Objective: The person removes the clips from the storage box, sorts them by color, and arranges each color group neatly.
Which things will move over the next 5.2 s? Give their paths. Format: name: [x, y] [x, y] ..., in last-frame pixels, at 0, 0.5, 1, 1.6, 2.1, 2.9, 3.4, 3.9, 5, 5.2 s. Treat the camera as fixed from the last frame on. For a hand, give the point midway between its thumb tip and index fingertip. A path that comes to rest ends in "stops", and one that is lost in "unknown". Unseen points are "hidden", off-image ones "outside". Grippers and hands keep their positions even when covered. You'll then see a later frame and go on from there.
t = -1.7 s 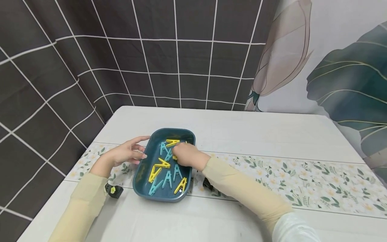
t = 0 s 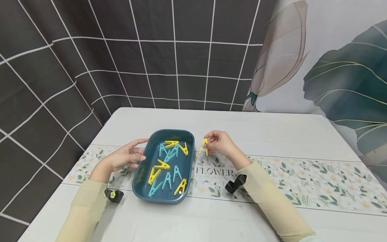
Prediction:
yellow clothes clip: [204, 147] [205, 155] stops
yellow clothes clip: [181, 187] [181, 187] [181, 187] [181, 187] [181, 187] [178, 191] [176, 191] [175, 177] [203, 153] [208, 152]
right hand: [207, 143] [207, 152] [206, 149] [180, 169] [179, 185] [186, 188] [183, 188] [176, 178] [206, 150] [212, 149]

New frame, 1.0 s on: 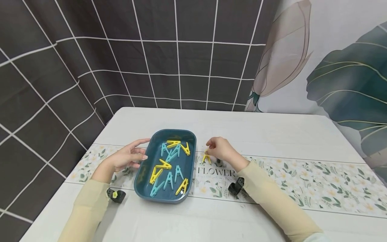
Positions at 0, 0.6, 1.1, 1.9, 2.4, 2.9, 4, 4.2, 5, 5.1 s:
yellow clothes clip: [183, 186] [183, 186] [183, 186] [180, 190] [178, 191] [177, 176] [205, 153] [210, 152] [220, 157] [220, 158]
right hand: [208, 149] [182, 169] [181, 184] [188, 188] [184, 188] [178, 177] [208, 151] [214, 149] [221, 154] [221, 154]

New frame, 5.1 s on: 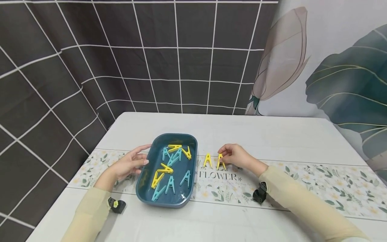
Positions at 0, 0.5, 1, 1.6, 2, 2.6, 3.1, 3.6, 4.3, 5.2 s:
light blue clothes clip: [171, 184] [171, 184] [171, 184] [171, 184] [171, 184] [171, 184] [170, 185] [170, 185] [172, 184] [171, 175]
right hand: [222, 158] [222, 157] [217, 151] [196, 155] [179, 163] [168, 174] [172, 179] [173, 183] [173, 185] [170, 177]

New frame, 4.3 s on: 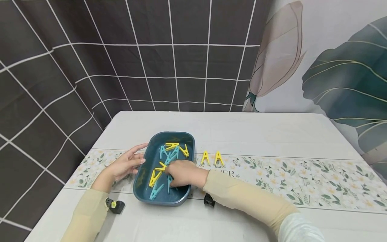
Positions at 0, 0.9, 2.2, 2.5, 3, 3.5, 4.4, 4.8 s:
light blue clothes clip: [169, 183] [169, 173] [186, 157] [194, 154] [208, 150] [220, 149] [230, 152] [232, 157]
right hand: [170, 183] [167, 176] [186, 155] [195, 151] [208, 148] [222, 148] [232, 151] [233, 154]

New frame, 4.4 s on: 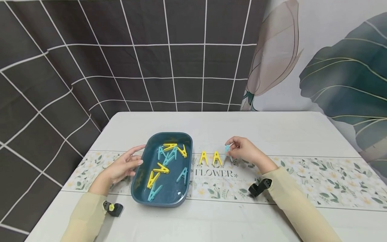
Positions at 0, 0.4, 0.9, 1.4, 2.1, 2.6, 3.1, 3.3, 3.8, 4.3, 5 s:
light blue clothes clip: [228, 152] [230, 157] [230, 157] [230, 162] [233, 168] [233, 161] [231, 158] stops
right hand: [230, 150] [231, 154] [231, 155] [232, 160] [234, 166] [235, 159] [233, 154] [233, 154] [229, 150] [205, 150] [180, 168]

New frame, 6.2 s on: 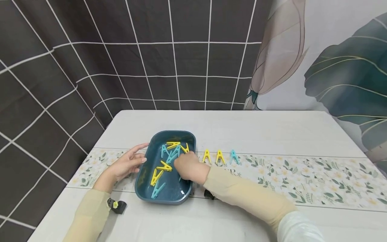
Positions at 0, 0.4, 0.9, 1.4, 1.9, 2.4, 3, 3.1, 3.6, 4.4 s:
light blue clothes clip: [180, 177] [179, 177] [174, 166] [187, 156] [208, 144] [227, 144] [246, 150] [247, 151] [250, 156] [247, 157]
right hand: [183, 171] [179, 171] [173, 166] [186, 158] [206, 146] [229, 145] [248, 150] [249, 151] [251, 156] [250, 155]

